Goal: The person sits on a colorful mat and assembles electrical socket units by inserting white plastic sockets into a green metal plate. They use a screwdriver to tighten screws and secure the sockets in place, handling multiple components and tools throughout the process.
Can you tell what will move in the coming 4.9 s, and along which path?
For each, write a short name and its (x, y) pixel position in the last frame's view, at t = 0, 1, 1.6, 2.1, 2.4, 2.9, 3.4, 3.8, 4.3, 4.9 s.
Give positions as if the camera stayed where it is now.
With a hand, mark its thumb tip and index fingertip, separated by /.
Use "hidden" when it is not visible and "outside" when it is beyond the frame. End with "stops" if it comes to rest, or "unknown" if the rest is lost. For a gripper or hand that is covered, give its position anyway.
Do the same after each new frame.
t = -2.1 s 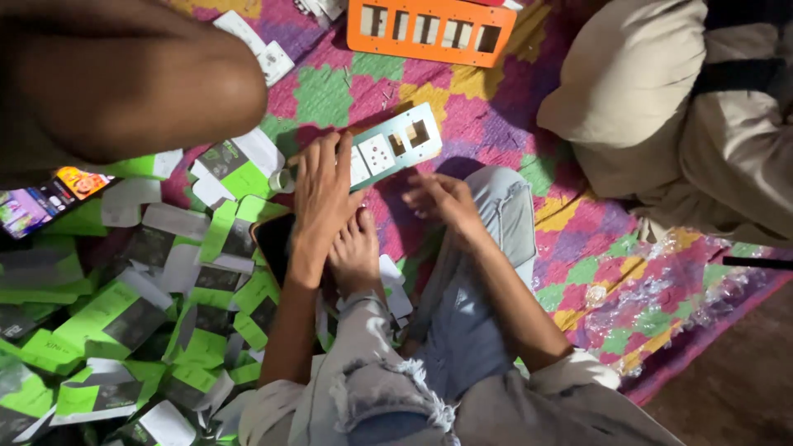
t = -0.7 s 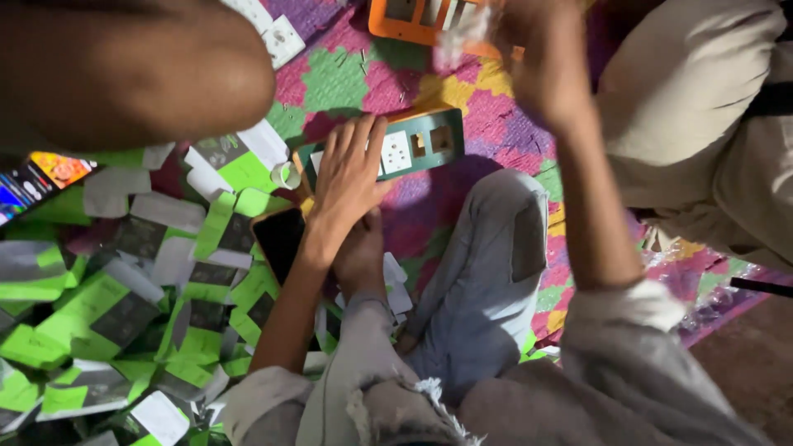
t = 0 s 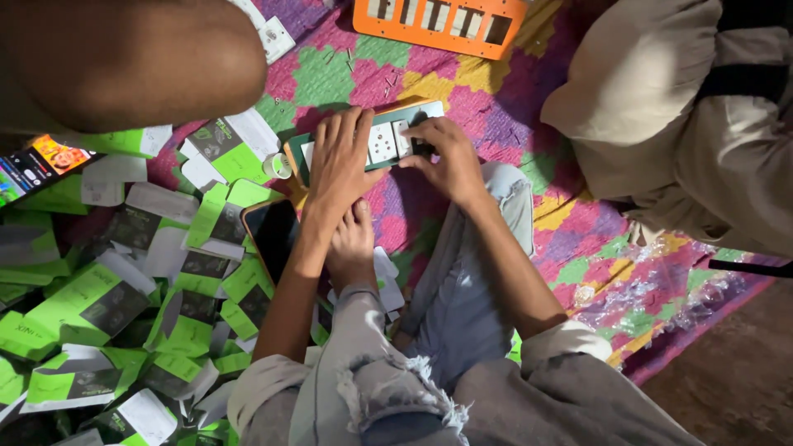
green socket plate: (374, 142) (371, 142) (368, 147) (374, 147) (371, 145) (363, 145) (364, 146) (363, 145) (373, 144) (289, 231)
white switch module: (403, 139) (404, 133) (405, 142) (405, 142) (405, 142) (405, 139) (405, 139) (405, 139) (413, 137) (336, 160)
left hand: (382, 168)/(368, 110) (387, 166)/(369, 109) (385, 170)/(369, 112) (380, 173)/(366, 124) (386, 173)/(370, 115) (398, 168)/(385, 108) (398, 168)/(386, 108) (397, 169)/(388, 109) (407, 167)/(401, 117) (290, 231)/(274, 193)
right hand: (405, 159)/(409, 132) (403, 155)/(405, 125) (381, 91)/(384, 81) (349, 54)/(357, 51) (383, 75)/(385, 70) (410, 128)/(413, 119) (409, 133)/(409, 121) (409, 125)/(417, 116) (479, 94)/(480, 95) (370, 105)/(367, 98)

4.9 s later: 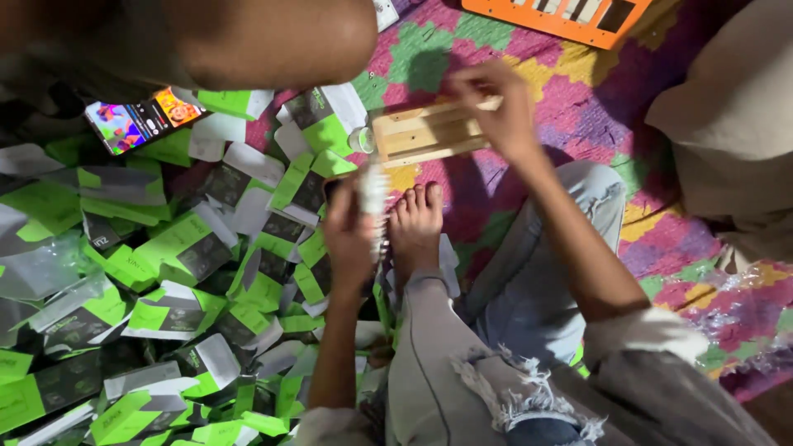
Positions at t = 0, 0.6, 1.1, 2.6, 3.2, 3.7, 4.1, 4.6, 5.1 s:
green socket plate: (373, 204) (337, 176) (369, 173) (409, 177) stops
white switch module: (422, 140) (328, 158) (365, 153) (407, 157) stops
left hand: (376, 204)/(362, 166) (296, 185)/(343, 145) (333, 177)/(382, 152) (374, 176)/(422, 162) (371, 174)/(422, 162) (370, 173)/(422, 159) (369, 174)/(423, 161) (368, 174)/(418, 160) (369, 177)/(410, 158)
right hand: (465, 87)/(463, 80) (378, 80)/(368, 69) (432, 126)/(440, 126) (430, 161)/(432, 144) stops

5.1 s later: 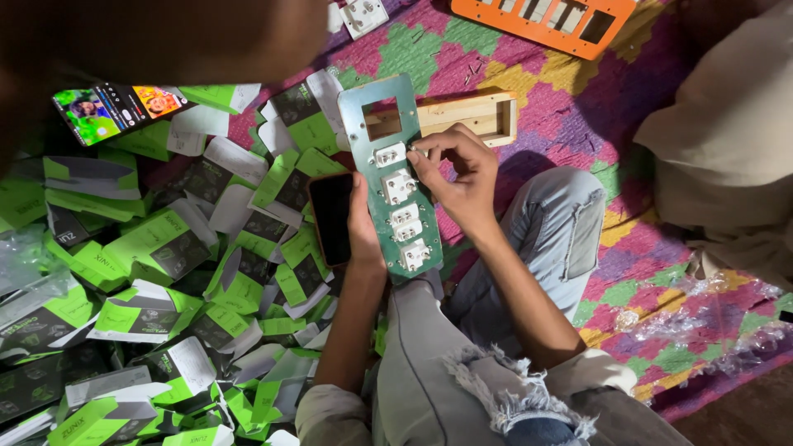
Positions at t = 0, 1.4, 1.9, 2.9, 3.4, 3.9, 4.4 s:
right hand: (412, 159)/(419, 143) (420, 155)/(420, 142) (416, 157)/(419, 142) (414, 155)/(421, 142) (417, 157)/(415, 144) (429, 150)/(433, 140) (428, 162)/(431, 154)

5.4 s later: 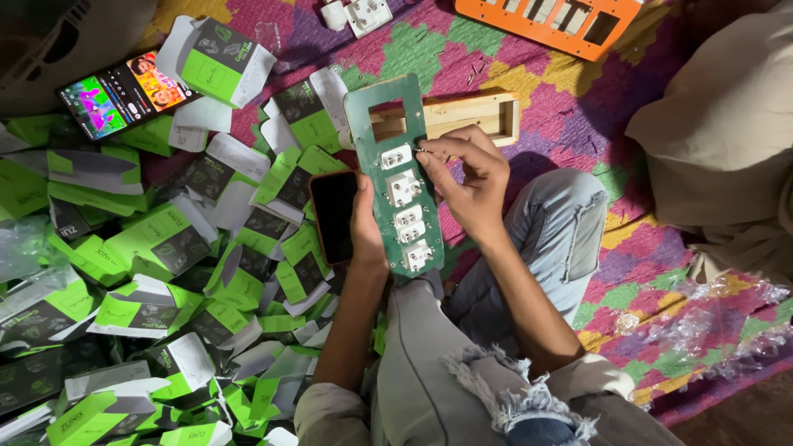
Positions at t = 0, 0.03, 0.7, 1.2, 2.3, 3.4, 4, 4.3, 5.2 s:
white switch module: (395, 156) (396, 156) (397, 157) (397, 156) (388, 156) (384, 156) (385, 156) (386, 156) (375, 160)
left hand: (361, 177)/(408, 163) (360, 177)/(408, 162) (360, 177)/(409, 161) (357, 176)/(405, 160) (349, 177)/(396, 158) (344, 178)/(399, 159) (346, 177)/(397, 157) (347, 176)/(396, 158) (381, 178)/(356, 155)
right hand: (422, 158)/(427, 144) (423, 158)/(427, 143) (420, 159)/(428, 143) (413, 173)/(432, 150) (418, 184)/(424, 159) (413, 188)/(425, 157) (412, 191)/(427, 150) (411, 189)/(423, 150) (402, 206)/(402, 164)

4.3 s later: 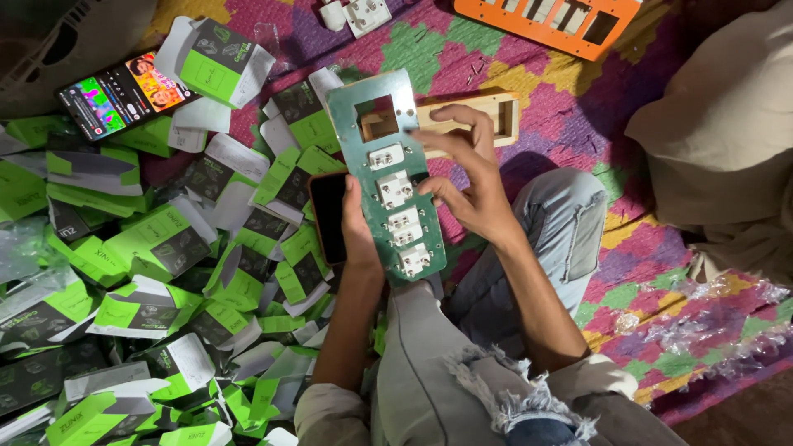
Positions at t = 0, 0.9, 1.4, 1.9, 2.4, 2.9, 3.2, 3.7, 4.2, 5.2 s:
green socket plate: (388, 177) (382, 176) (376, 176) (383, 176) (385, 180) (384, 176) (388, 172) (390, 180) (391, 183) (374, 168)
white switch module: (385, 156) (374, 161) (367, 161) (376, 161) (381, 166) (386, 167) (391, 169) (391, 173) (391, 177) (373, 142)
left hand: (346, 176)/(395, 158) (380, 178)/(355, 155) (375, 166)/(363, 148) (384, 167)/(371, 147) (390, 172)/(374, 147) (398, 174)/(377, 153) (404, 176)/(379, 158) (404, 179)/(385, 159) (402, 183)/(384, 157) (387, 181)/(359, 147)
right hand: (410, 189)/(421, 150) (401, 206)/(401, 164) (478, 82)/(484, 73) (475, 62)/(486, 59) (428, 160)/(423, 152) (416, 167)/(417, 153) (414, 163)/(416, 153) (410, 168)/(417, 159) (407, 169)/(420, 148) (402, 175)/(385, 161)

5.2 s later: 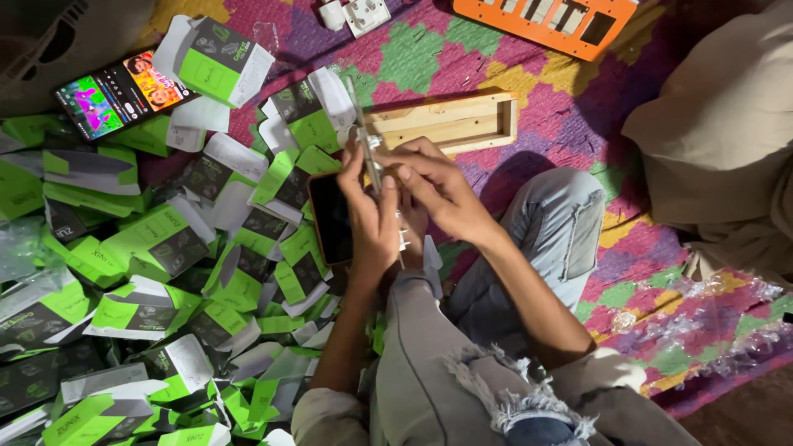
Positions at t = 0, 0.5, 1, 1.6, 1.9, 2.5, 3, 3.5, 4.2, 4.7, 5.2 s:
green socket plate: (374, 167) (329, 173) (336, 163) (359, 170) (352, 170) (374, 168) (388, 158) (420, 123) (408, 147) (367, 208) (384, 204)
white switch module: (373, 141) (319, 139) (324, 127) (354, 135) (346, 135) (372, 134) (387, 129) (421, 93) hidden hidden hidden
left hand: (387, 180)/(359, 146) (319, 173)/(308, 152) (319, 160)/(312, 139) (341, 176)/(335, 144) (336, 177)/(327, 143) (368, 175)/(356, 146) (391, 170)/(374, 142) (420, 134)/(401, 105) (402, 156)/(387, 120) (368, 221)/(353, 188) (381, 215)/(376, 183)
right hand: (402, 174)/(385, 160) (384, 103)/(383, 93) (361, 85)/(363, 78) (373, 86)/(371, 75) (378, 87)/(377, 76) (395, 133)/(405, 130) (408, 129)/(400, 120) (427, 95)/(431, 86) (416, 124)/(421, 109) (369, 233)/(359, 225) (396, 203)/(391, 201)

